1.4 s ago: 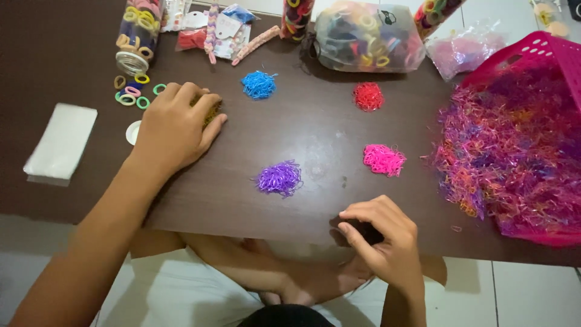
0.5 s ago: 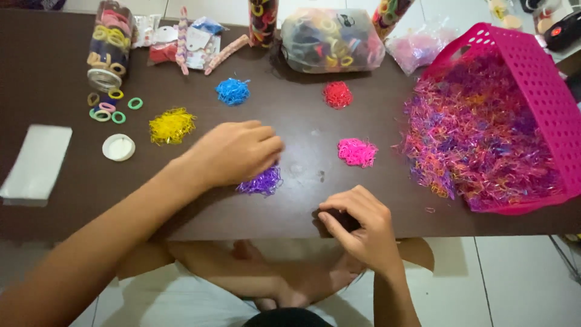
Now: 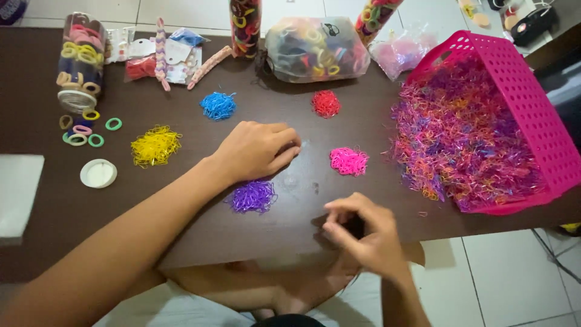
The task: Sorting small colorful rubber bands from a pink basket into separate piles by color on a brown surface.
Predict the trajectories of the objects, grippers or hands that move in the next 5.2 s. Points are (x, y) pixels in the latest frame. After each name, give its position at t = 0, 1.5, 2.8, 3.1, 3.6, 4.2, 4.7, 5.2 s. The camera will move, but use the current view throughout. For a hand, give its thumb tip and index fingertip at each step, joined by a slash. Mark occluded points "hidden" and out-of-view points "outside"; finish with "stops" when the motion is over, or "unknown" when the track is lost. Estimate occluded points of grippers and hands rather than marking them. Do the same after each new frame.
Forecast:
left hand: (297, 149)/(293, 146) (294, 148)/(294, 146) (292, 149)/(295, 143) (292, 150)/(293, 144) (299, 150)/(298, 141) (254, 101)/(248, 102) (223, 93)/(215, 90) (243, 95)/(228, 79)
right hand: (327, 219)/(328, 208) (395, 117)/(404, 112) (380, 117)/(384, 111) (381, 115)/(386, 109) (316, 138)/(320, 140) (372, 99)/(371, 97) (374, 117)/(380, 109) (412, 100)/(411, 95)

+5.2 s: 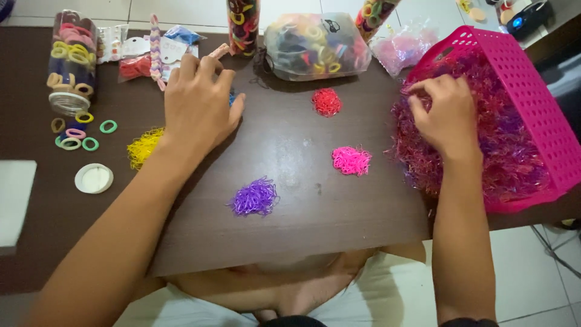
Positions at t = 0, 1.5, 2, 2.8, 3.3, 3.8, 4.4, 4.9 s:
left hand: (240, 95)/(225, 79) (244, 99)/(228, 81) (245, 101)/(229, 84) (266, 116)/(262, 99) (282, 145)/(278, 131) stops
right hand: (413, 98)/(413, 93) (397, 122)/(401, 113) (370, 114)/(373, 111) (413, 90)/(407, 86) (395, 108)/(396, 103) (399, 104)/(399, 98) (385, 122)/(390, 120) (377, 126)/(373, 121)

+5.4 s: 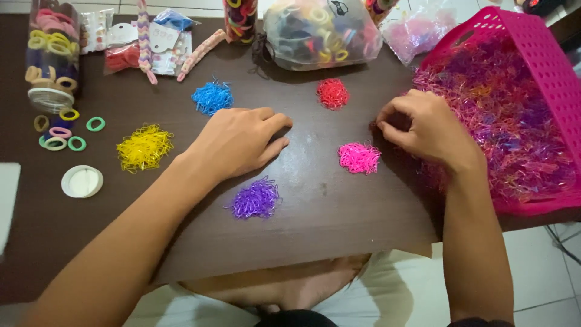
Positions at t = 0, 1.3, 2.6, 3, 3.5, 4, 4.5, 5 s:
small pink rubber band: hidden hidden hidden hidden hidden hidden (383, 124) (364, 140)
right hand: (382, 127)/(382, 124) (406, 137)/(414, 132) (405, 126)/(403, 114) (399, 124)/(403, 121) (405, 114)/(414, 107) (405, 116)/(410, 107) (393, 121)/(391, 117) (374, 139)/(368, 135)

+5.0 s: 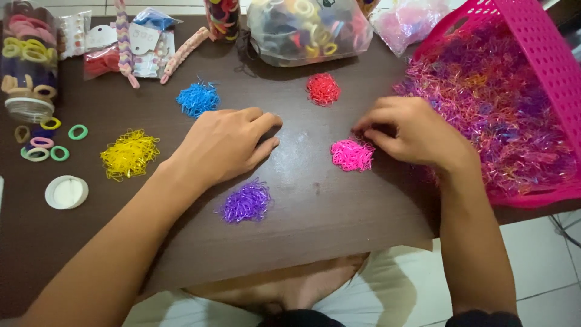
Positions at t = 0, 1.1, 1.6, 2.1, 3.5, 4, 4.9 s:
right hand: (366, 135)/(360, 131) (358, 140)/(358, 136) (358, 139)/(357, 136) (368, 119)/(365, 114) (408, 85)/(408, 79) (376, 124)/(353, 127) (433, 78)/(418, 72)

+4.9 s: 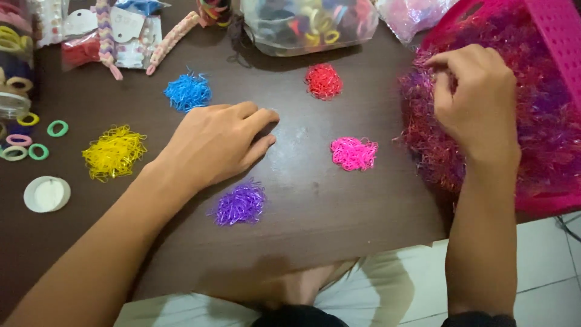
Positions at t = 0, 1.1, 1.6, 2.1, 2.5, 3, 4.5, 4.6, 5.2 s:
small purple rubber band: hidden hidden hidden (388, 93) (356, 105) (307, 164) hidden hidden hidden
left hand: (274, 137)/(271, 120) (272, 139)/(268, 120) (273, 140)/(268, 123) (272, 138)/(268, 121) (273, 141)/(266, 126) (307, 169)/(301, 164) (279, 161)/(272, 157) (257, 168)/(248, 167) (239, 211)/(235, 214)
right hand: (443, 71)/(426, 63) (425, 65)/(423, 63) (394, 92)/(397, 81) (394, 91)/(396, 90) (359, 109)/(362, 105) (310, 169)/(302, 167) (397, 68)/(403, 66) (429, 59)/(428, 55) (428, 78)/(429, 67)

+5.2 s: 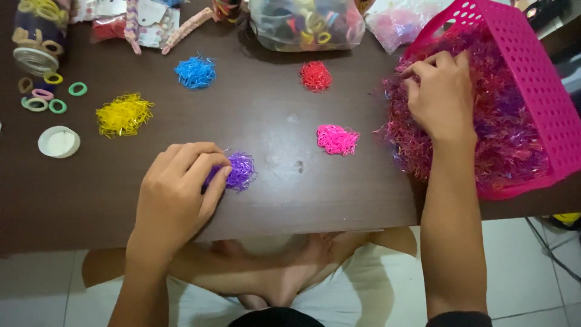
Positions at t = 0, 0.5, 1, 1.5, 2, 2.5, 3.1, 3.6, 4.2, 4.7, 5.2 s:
left hand: (226, 165)/(222, 167) (230, 170)/(224, 158) (308, 127)/(310, 100) (289, 85)/(288, 77) (289, 92)/(287, 88) (290, 94)/(288, 90) (309, 115)/(300, 109) (198, 72)/(202, 66) (129, 86)/(123, 86) (144, 86)/(120, 105) (167, 95)/(121, 114)
right hand: (406, 80)/(408, 72) (396, 73)/(404, 64) (394, 66)/(390, 62) (419, 79)/(410, 74) (393, 77)/(400, 67) (392, 65)/(390, 63) (310, 110)/(315, 100) (356, 77)/(355, 73) (365, 68)/(378, 75) (364, 75)/(373, 79) (379, 68)/(386, 80)

